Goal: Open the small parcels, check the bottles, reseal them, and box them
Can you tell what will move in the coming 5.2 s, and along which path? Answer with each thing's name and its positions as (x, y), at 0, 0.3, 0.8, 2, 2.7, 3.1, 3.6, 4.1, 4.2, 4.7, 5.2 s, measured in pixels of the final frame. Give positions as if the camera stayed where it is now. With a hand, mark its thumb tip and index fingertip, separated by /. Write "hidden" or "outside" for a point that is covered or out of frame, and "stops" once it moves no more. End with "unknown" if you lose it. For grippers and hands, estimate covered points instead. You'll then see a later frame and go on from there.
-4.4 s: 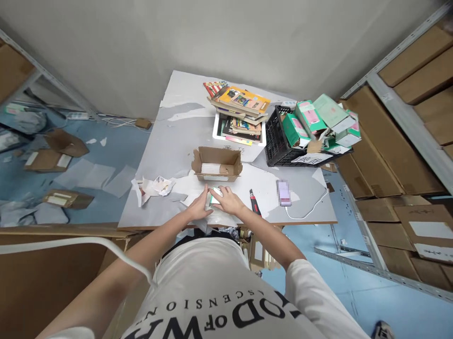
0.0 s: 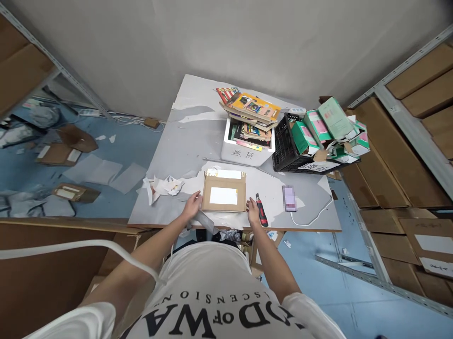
small brown parcel with torn flaps: (224, 192) (224, 193) (227, 199) (223, 198) (222, 199) (218, 199) (219, 199) (220, 200) stops
red and black utility knife: (261, 211) (261, 211) (261, 211) (261, 211) (255, 189) (217, 197) (219, 197) (254, 206) (256, 206) (278, 199) (263, 206)
left hand: (202, 200)/(200, 194) (202, 217)/(203, 204) (209, 207)/(204, 192) (215, 211)/(216, 207) (214, 213)/(218, 210) (211, 215)/(217, 209) (210, 213)/(216, 209) (208, 211)/(217, 208) (208, 211)/(217, 208) (210, 213)/(218, 209) (211, 215)/(216, 210)
right hand: (248, 205)/(247, 199) (242, 218)/(244, 209) (248, 207)/(248, 208) (242, 203)/(243, 209) (255, 201)/(255, 188) (225, 203)/(212, 197) (228, 204)/(212, 196) (262, 208)/(246, 203) (265, 209)/(248, 204) (281, 210)/(279, 198) (263, 210)/(265, 207)

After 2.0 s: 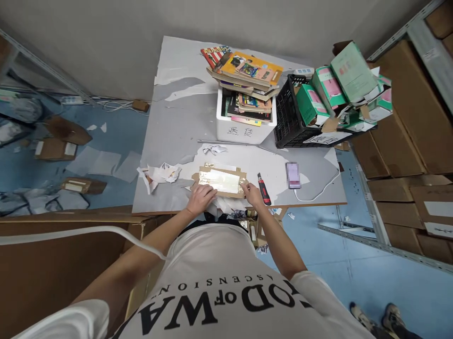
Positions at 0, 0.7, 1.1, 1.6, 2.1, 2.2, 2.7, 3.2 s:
red and black utility knife: (263, 190) (256, 169) (215, 181) (218, 181) (255, 187) (257, 187) (280, 178) (265, 185)
right hand: (243, 184)/(244, 191) (256, 182)/(256, 168) (224, 186)/(210, 181) (227, 188)/(210, 181) (264, 189)/(246, 185) (266, 190)/(248, 186) (284, 190)/(282, 177) (266, 189)/(267, 186)

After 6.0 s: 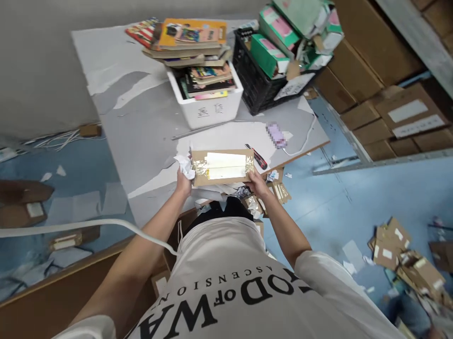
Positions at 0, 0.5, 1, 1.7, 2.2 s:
small brown parcel with torn flaps: (222, 167) (303, 205) (289, 213) hidden hidden
crumpled white packing paper: (185, 167) (276, 183) hidden hidden hidden
left hand: (189, 164)/(191, 159) (281, 184)/(279, 175) unknown
right hand: (251, 173)/(248, 163) (325, 223)/(319, 214) (302, 225)/(299, 223) (301, 177)/(300, 174) (213, 167)/(208, 157)

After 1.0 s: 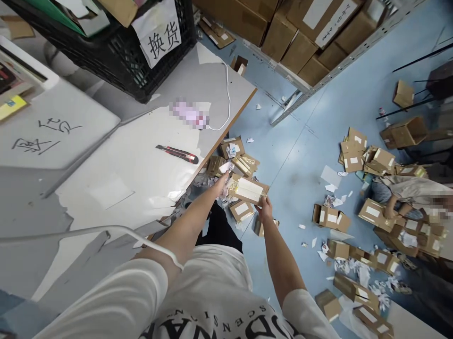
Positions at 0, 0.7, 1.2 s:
right hand: (263, 197)/(262, 193) (233, 153)/(235, 147) (121, 203)/(108, 194)

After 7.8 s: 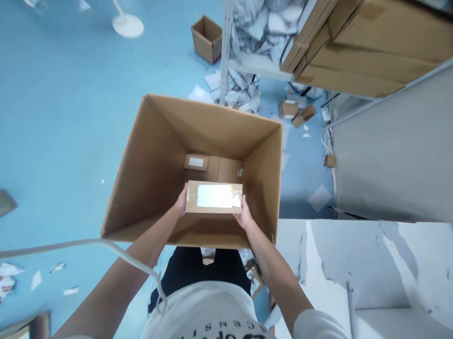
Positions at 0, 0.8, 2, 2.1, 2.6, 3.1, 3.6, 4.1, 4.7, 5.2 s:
small taped brown parcel with white label: (214, 197) (219, 223) outside outside outside outside outside outside outside outside
left hand: (188, 183)/(204, 188) (188, 200)/(202, 207) outside outside (340, 334)/(325, 321) outside/(316, 323) outside/(314, 322) (313, 321)/(306, 304) outside/(320, 329) outside/(321, 327)
right hand: (243, 194)/(230, 195) (263, 230)/(245, 230) outside outside outside outside outside outside outside outside

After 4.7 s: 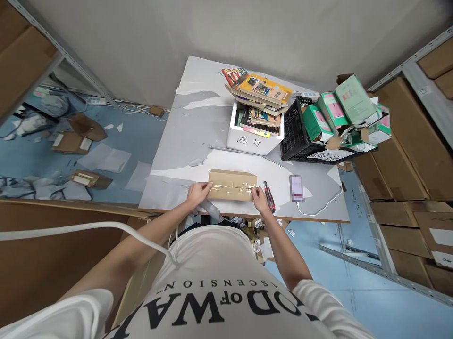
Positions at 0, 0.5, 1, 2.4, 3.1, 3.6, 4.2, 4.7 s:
red and black utility knife: (270, 197) (270, 197) (270, 197) (270, 197) (270, 197) (269, 196) (232, 174) (224, 180)
left hand: (212, 185)/(210, 190) (213, 180)/(206, 191) (210, 198)/(212, 190) unknown
right hand: (252, 190)/(253, 194) (250, 187)/(250, 192) (246, 202)/(248, 190) (246, 206)/(248, 195) (251, 186)/(251, 192) (270, 197)/(271, 196) (243, 182)/(236, 171) (235, 183)/(220, 179)

